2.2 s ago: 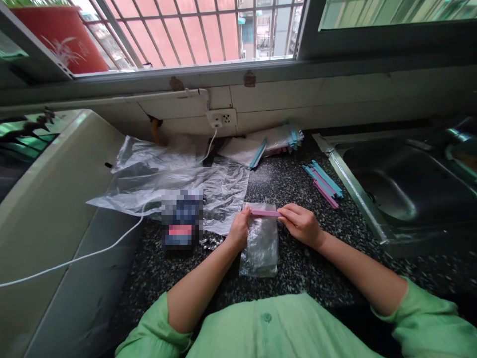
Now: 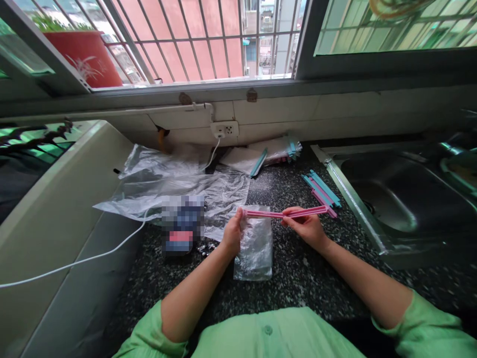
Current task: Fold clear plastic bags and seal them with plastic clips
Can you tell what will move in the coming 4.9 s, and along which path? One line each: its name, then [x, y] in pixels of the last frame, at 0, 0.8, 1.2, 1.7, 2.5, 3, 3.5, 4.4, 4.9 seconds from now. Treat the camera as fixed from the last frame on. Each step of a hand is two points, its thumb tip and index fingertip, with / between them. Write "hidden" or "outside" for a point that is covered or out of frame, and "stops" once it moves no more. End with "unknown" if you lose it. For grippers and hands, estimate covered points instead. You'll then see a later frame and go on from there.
small folded clear plastic bag: [258, 244] [259, 245] [258, 245] [258, 246] [260, 246] [260, 250] [267, 254] [270, 246] [266, 246]
pink sealing clip: [292, 213] [298, 217] [295, 219] [297, 219] [295, 216] [267, 223] [265, 227] [269, 218] [269, 219]

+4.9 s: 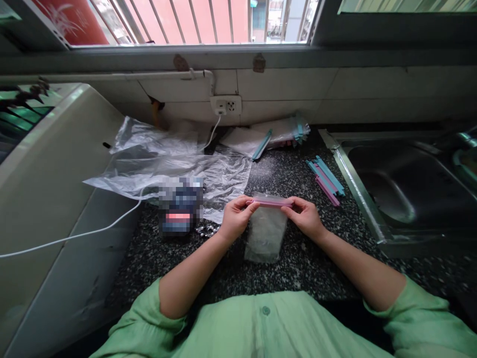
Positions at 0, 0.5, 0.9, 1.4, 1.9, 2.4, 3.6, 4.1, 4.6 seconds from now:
small folded clear plastic bag: [266, 231] [277, 218] [262, 232] [258, 229] [265, 195] [272, 135] [248, 138] stops
pink sealing clip: [271, 204] [281, 193] [265, 204] [262, 203] [271, 178] [288, 130] [270, 134] stops
clear plastic bag with white label: [157, 144] [157, 144] [157, 144] [157, 144] [157, 144] [157, 144] [157, 144] [171, 162] [168, 149]
left hand: [261, 202]/[258, 209] [275, 220]/[263, 232] [265, 207]/[265, 205] [261, 202]/[260, 205] [268, 192]/[269, 194] [270, 146]/[273, 149] [271, 173]/[274, 174] [162, 154]/[167, 155] [159, 149]/[165, 153]
right hand: [280, 207]/[280, 206] [294, 197]/[293, 198] [278, 214]/[277, 210] [281, 208]/[279, 200] [283, 189]/[281, 187] [288, 144]/[289, 144] [273, 151]/[274, 152] [204, 164]/[201, 163] [192, 165]/[189, 156]

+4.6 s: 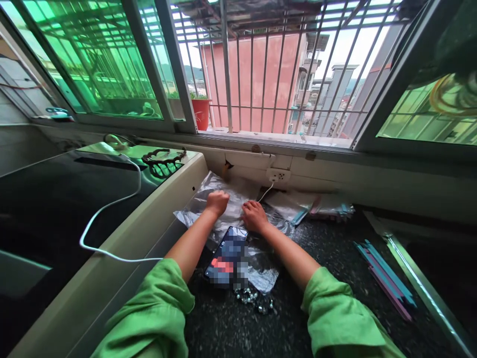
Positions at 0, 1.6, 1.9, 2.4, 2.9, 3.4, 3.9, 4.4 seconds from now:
clear plastic bag with white label: [233, 201] [358, 280] [370, 288] outside outside outside outside outside
left hand: [224, 198]/[226, 201] [290, 250]/[292, 241] [313, 250]/[338, 234] [320, 323]/[337, 331] outside outside outside [290, 357]/outside
right hand: [242, 216]/[241, 208] [420, 292]/[406, 296] [433, 307]/[423, 302] outside unknown

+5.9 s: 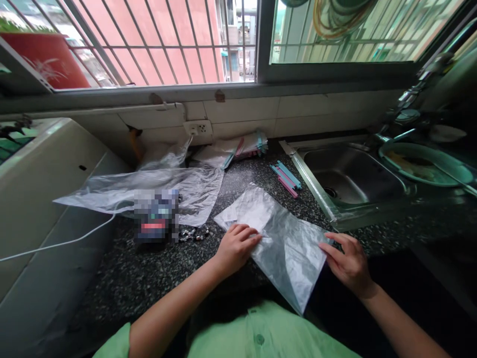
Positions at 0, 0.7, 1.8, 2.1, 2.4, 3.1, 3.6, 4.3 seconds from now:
clear plastic bag with white label: [277, 242] [275, 252] [252, 218] [250, 216] [251, 216] [256, 213] [255, 224] [245, 206]
left hand: [253, 241]/[263, 237] [238, 251]/[251, 247] [232, 244]/[231, 255] [237, 239]/[240, 232] [235, 239]/[236, 225] [239, 234]/[243, 230] [239, 238]/[244, 233] [225, 206]/[221, 186]
right hand: [326, 247]/[318, 244] [295, 231]/[287, 228] [275, 214]/[289, 221] [274, 221]/[272, 217] [277, 222]/[275, 219] [273, 229]/[270, 221] [271, 227]/[264, 226] [266, 206]/[267, 212]

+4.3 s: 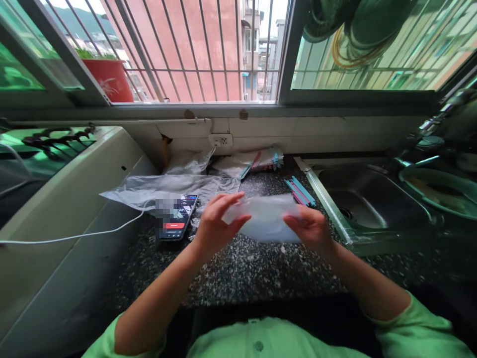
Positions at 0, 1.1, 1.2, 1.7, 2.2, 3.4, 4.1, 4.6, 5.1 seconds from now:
clear plastic bag with white label: [265, 218] [260, 225] [262, 228] [264, 234] [261, 237] [259, 213] [256, 239] [256, 232] [252, 228]
left hand: [248, 215]/[246, 197] [248, 218]/[245, 219] [248, 222]/[247, 220] [246, 226]/[251, 228] [264, 217]/[257, 224] [258, 224]/[255, 229] [251, 215]/[252, 216] [251, 216]/[251, 218] [249, 214]/[247, 217]
right hand: [285, 219]/[285, 225] [278, 220]/[282, 219] [279, 221]/[281, 219] [282, 212]/[277, 213] [268, 208]/[267, 209] [264, 217]/[263, 212] [263, 219]/[264, 224] [266, 212]/[264, 216] [311, 196]/[312, 197]

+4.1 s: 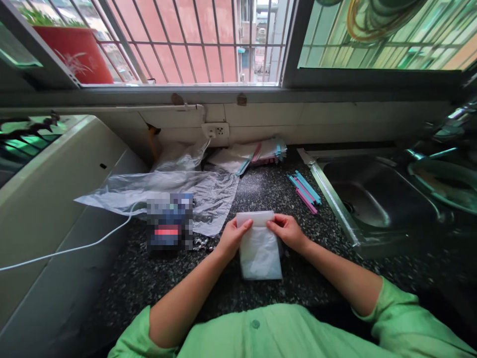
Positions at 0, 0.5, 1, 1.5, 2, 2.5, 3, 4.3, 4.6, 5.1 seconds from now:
clear plastic bag with white label: [259, 246] [259, 238] [254, 233] [255, 235] [254, 236] [254, 234] [252, 231] [249, 236] stops
blue sealing clip: [308, 185] [308, 185] [308, 186] [303, 186] [305, 185] [304, 177] [263, 203] [252, 216] stops
left hand: [253, 220]/[253, 219] [253, 221]/[252, 221] [250, 218]/[248, 219] [250, 218]/[249, 220] [250, 219]/[249, 217] [251, 217]/[245, 204] [250, 218]/[248, 211] [246, 216]/[247, 216] [249, 220]/[245, 219] [231, 202]/[249, 212]
right hand: [266, 224]/[266, 228] [269, 216]/[267, 218] [316, 193]/[317, 194] [311, 193]/[309, 193] [311, 194]/[314, 194] [311, 189]/[313, 189] [280, 214]/[281, 214] [273, 224]/[272, 217] stops

